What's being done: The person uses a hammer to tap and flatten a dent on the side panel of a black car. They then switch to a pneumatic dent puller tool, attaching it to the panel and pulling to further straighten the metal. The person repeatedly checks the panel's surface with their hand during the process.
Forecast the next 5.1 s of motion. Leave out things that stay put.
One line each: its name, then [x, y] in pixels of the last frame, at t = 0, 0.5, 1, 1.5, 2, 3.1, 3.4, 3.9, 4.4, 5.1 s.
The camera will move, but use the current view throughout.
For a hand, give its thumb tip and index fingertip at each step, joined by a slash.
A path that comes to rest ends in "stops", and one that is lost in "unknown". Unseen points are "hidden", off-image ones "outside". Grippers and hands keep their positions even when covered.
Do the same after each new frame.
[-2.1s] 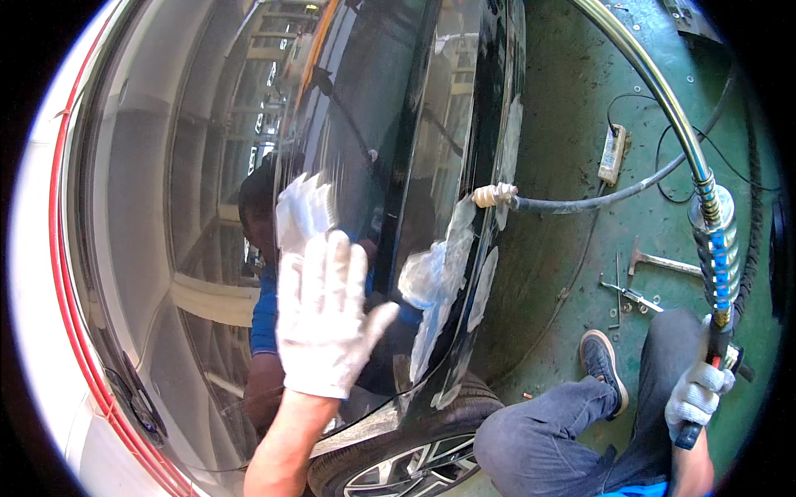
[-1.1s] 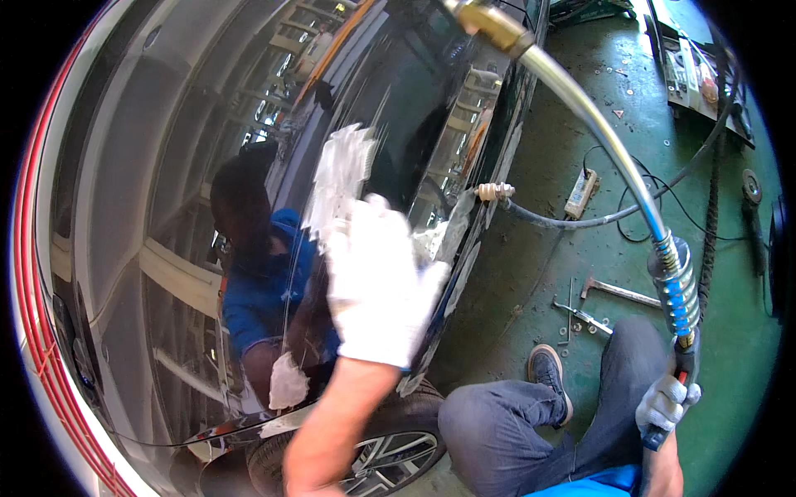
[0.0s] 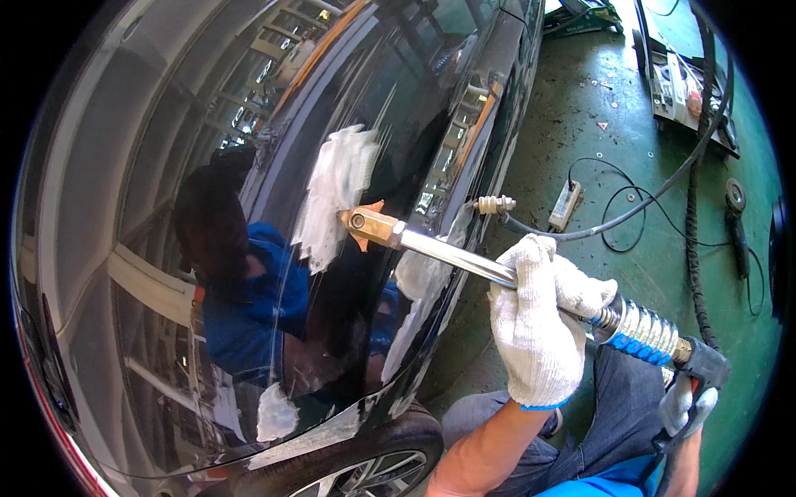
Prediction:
chrome slide-hammer dent puller with copper tip: [537, 286] [547, 280] [545, 279] [541, 272] [551, 267] [533, 276] [537, 281] [541, 279] [531, 279] [534, 260]
left hand: [513, 250]/[549, 244] [577, 253]/[603, 244] [523, 230]/[580, 279] [526, 228]/[571, 267] [566, 229]/[588, 238] [557, 242]/[569, 229] [572, 247]/[595, 240] [471, 231]/[550, 307] [505, 236]/[544, 313] [529, 205]/[566, 244]
right hand: [707, 396]/[683, 405] [722, 390]/[694, 396] [700, 370]/[705, 362] [723, 378]/[695, 384] [718, 389]/[690, 393] [710, 388]/[685, 389] [710, 383]/[683, 379] [713, 357]/[704, 359] [699, 380]/[685, 379] [710, 389]/[686, 389]

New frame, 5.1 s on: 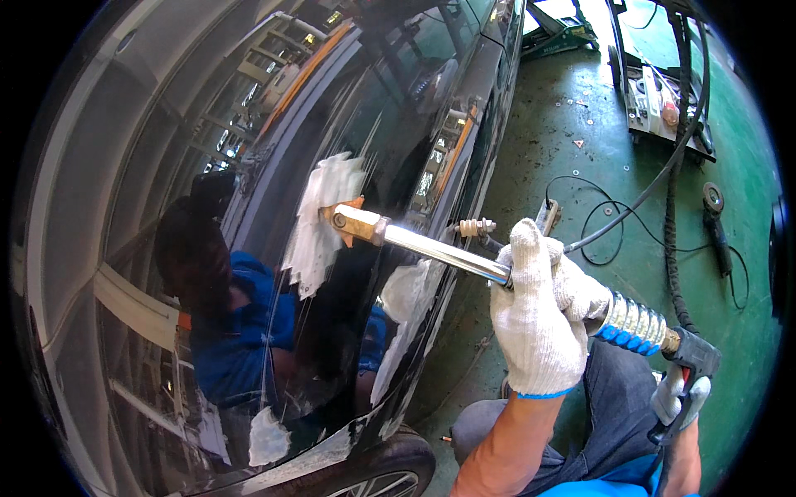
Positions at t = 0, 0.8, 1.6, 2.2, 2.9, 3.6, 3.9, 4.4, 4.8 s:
chrome slide-hammer dent puller with copper tip: [516, 278] [516, 276] [532, 272] [521, 279] [524, 265] [534, 276] [537, 270] [533, 267] [528, 260]
left hand: [510, 228]/[546, 262] [524, 232]/[554, 249] [518, 223]/[564, 249] [511, 228]/[554, 273] [533, 216]/[559, 233] [594, 254]/[607, 237] [480, 232]/[554, 277] [528, 221]/[555, 241] [518, 213]/[549, 235]
right hand: [701, 385]/[677, 388] [703, 379]/[682, 390] [718, 370]/[694, 364] [707, 379]/[677, 386] [706, 374]/[682, 383] [707, 371]/[678, 370] [709, 376]/[686, 372] [703, 375]/[678, 354] [703, 372]/[677, 355]

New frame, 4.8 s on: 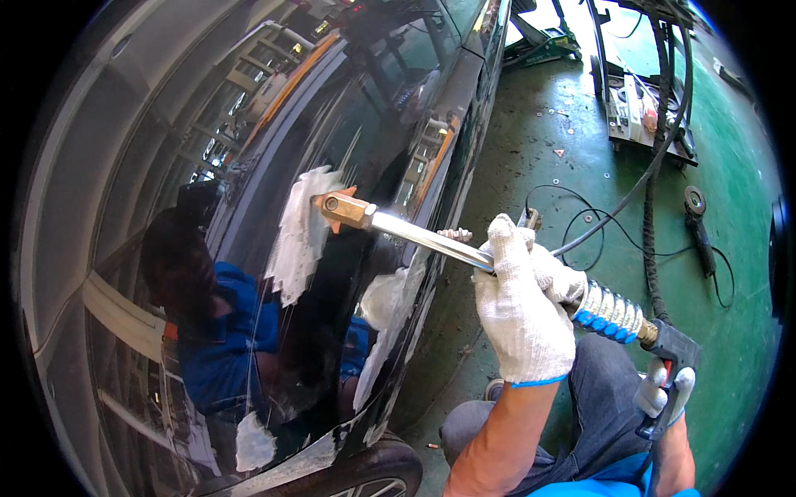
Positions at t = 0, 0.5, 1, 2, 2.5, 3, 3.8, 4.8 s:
chrome slide-hammer dent puller with copper tip: [505, 267] [503, 264] [515, 276] [522, 290] [613, 261] [670, 252] [657, 253] [508, 279]
left hand: [491, 223]/[522, 243] [490, 222]/[523, 243] [560, 249]/[571, 246] [461, 222]/[511, 261] [440, 174]/[380, 110] [325, 115]/[295, 43] [320, 125]/[292, 55] [526, 242]/[537, 244]
right hand: [687, 370]/[660, 355] [685, 371]/[658, 352] [682, 373]/[652, 370] [679, 366]/[644, 356] [665, 384]/[648, 363] [660, 392]/[644, 345] [659, 394]/[642, 348] [672, 392]/[646, 396]

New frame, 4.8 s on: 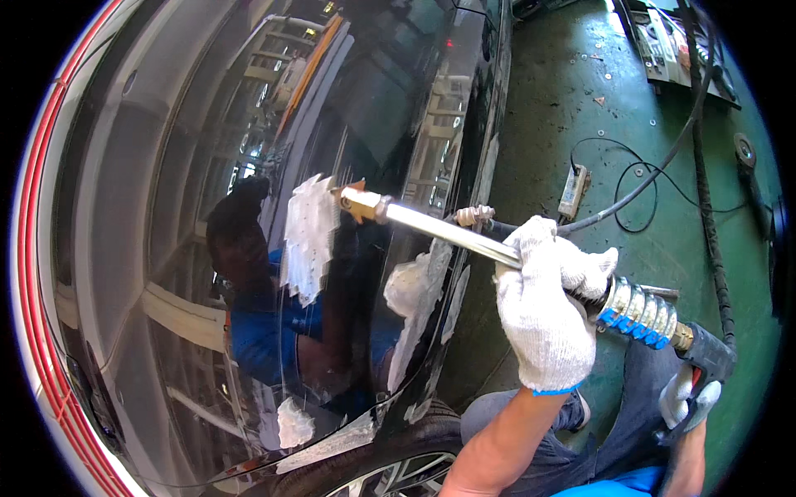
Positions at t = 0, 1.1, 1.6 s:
left hand: [529, 231]/[545, 230] [532, 236]/[541, 217] [564, 246]/[575, 223]
right hand: [710, 393]/[684, 392] [718, 381]/[691, 382] [718, 370]/[695, 368]

